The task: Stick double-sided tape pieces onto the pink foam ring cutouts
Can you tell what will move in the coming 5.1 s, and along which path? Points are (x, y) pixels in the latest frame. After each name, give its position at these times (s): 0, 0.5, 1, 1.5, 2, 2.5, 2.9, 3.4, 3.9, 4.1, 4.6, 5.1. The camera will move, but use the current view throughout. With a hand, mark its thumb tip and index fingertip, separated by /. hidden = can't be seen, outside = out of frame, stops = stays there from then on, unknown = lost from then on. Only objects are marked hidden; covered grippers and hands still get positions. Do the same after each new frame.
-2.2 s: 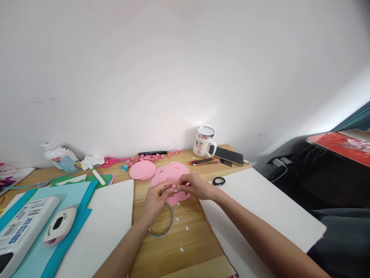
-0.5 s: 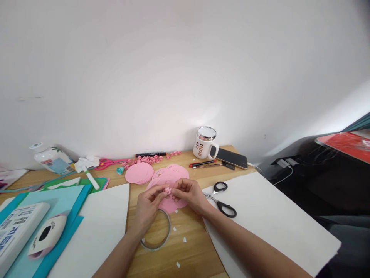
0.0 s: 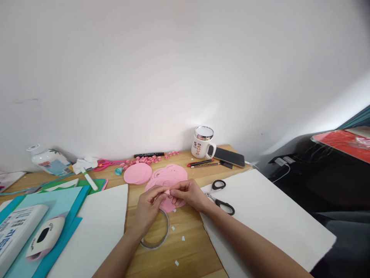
small rolled pink flower: (167, 192) (167, 191) (167, 191) (162, 185) (166, 190) (168, 192) (168, 192) (167, 190) (181, 161) (178, 156) (174, 155) (174, 156)
small white tape backing scrap: hidden hidden hidden (180, 221) (190, 248) stops
left hand: (167, 194)/(172, 188) (167, 193)/(171, 189) (168, 193)/(171, 189) (162, 188)/(161, 181) (167, 192)/(168, 188) (170, 196)/(172, 194) (170, 196)/(172, 193) (168, 194)/(171, 193) (162, 188)/(163, 182) stops
right hand: (170, 192)/(170, 196) (171, 192)/(170, 197) (170, 191)/(170, 196) (170, 211)/(168, 211) (172, 191)/(169, 192) (172, 191)/(167, 192) (170, 193)/(168, 192) (168, 195)/(166, 191) (178, 164)/(178, 165) (178, 158)/(177, 159) (175, 159)/(175, 159) (176, 159)/(173, 158)

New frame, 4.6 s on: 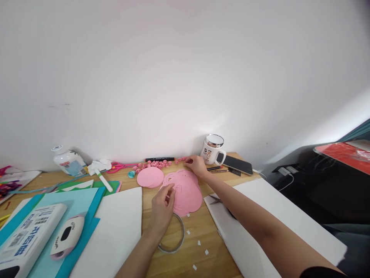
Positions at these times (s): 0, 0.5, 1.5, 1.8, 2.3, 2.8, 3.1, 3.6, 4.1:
left hand: (176, 192)/(178, 186) (176, 193)/(178, 187) (175, 192)/(177, 186) (175, 192)/(176, 187) (170, 190)/(170, 183) (167, 190)/(166, 180) stops
right hand: (185, 164)/(185, 164) (187, 163)/(184, 163) (186, 163)/(185, 163) (195, 163)/(191, 163) (187, 204)/(186, 187) (188, 198)/(187, 184) (189, 198)/(189, 180) stops

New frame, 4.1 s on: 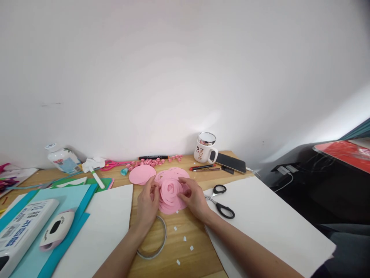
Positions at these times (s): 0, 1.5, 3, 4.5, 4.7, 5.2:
pink spiral ring cutout: (171, 189) (172, 191) (174, 213) (175, 211) (174, 209) (172, 205)
left hand: (158, 188)/(157, 176) (168, 189)/(169, 180) (176, 193)/(175, 197) (173, 192)/(175, 190) (172, 191)/(173, 190) (172, 192)/(172, 189)
right hand: (181, 194)/(178, 179) (177, 191)/(176, 187) (177, 197)/(175, 195) (177, 192)/(176, 191) (176, 191)/(175, 186) (174, 189)/(175, 184)

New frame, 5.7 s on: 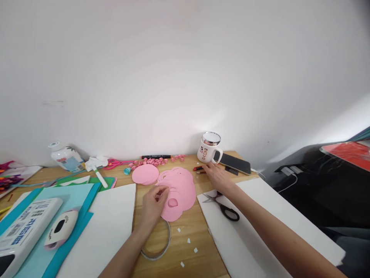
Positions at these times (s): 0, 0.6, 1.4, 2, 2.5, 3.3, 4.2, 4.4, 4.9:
black pen with red ends: (201, 168) (204, 169) (204, 170) (177, 192) (168, 186) (168, 194) (173, 188) stops
thin brown pencil: (202, 172) (211, 182) stops
left hand: (169, 190)/(171, 189) (168, 190)/(171, 189) (167, 191)/(171, 190) (176, 198)/(179, 186) (162, 192)/(165, 184) stops
right hand: (211, 172)/(204, 169) (215, 170)/(209, 169) (213, 168)/(209, 166) (192, 182)/(190, 184) (197, 163)/(195, 163) (189, 183)/(186, 181) (193, 187)/(191, 187) (192, 187)/(189, 190) (195, 187)/(190, 192)

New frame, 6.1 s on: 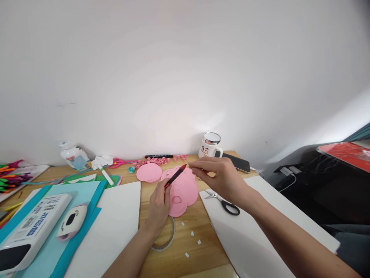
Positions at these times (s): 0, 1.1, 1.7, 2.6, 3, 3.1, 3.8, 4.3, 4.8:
pink spiral ring cutout: (177, 201) (177, 201) (177, 201) (176, 201) (177, 201) (177, 200) (174, 193) (177, 194) (181, 195)
black pen with red ends: (176, 175) (199, 160) (205, 166) stops
left hand: (169, 187)/(171, 180) (170, 188)/(170, 177) (170, 189)/(172, 182) (167, 195)/(170, 181) (166, 192)/(171, 180) (169, 189)/(172, 179) (173, 183)/(173, 180) (177, 184)/(176, 180) (178, 184)/(180, 183)
right hand: (194, 169)/(185, 169) (211, 158)/(211, 160) (217, 167)/(218, 166) (183, 200)/(179, 190) (182, 197)/(181, 193) (182, 195)/(181, 192) (181, 183)/(179, 186) (184, 182)/(181, 187) (183, 183)/(183, 186)

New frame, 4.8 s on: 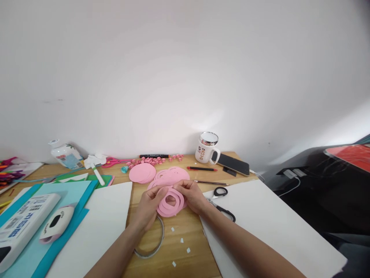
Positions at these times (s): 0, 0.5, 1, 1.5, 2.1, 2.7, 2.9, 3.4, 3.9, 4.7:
pink spiral ring cutout: (171, 201) (171, 204) (170, 205) (171, 206) (176, 211) (175, 209) (173, 208) (173, 206) stops
left hand: (169, 189)/(171, 187) (170, 190)/(173, 191) (167, 188)/(171, 189) (171, 191)/(173, 190) (173, 194)/(176, 194) (172, 193)/(176, 196) (170, 191)/(174, 192) (170, 190)/(171, 194) (171, 190)/(173, 194) (171, 191)/(171, 190)
right hand: (175, 187)/(175, 190) (174, 189)/(177, 188) (176, 187)/(176, 181) (174, 192)/(176, 183) (173, 197)/(178, 190) (173, 195)/(176, 193) (173, 192)/(173, 190) (174, 190)/(174, 187) (174, 190)/(176, 187) (176, 187)/(174, 184)

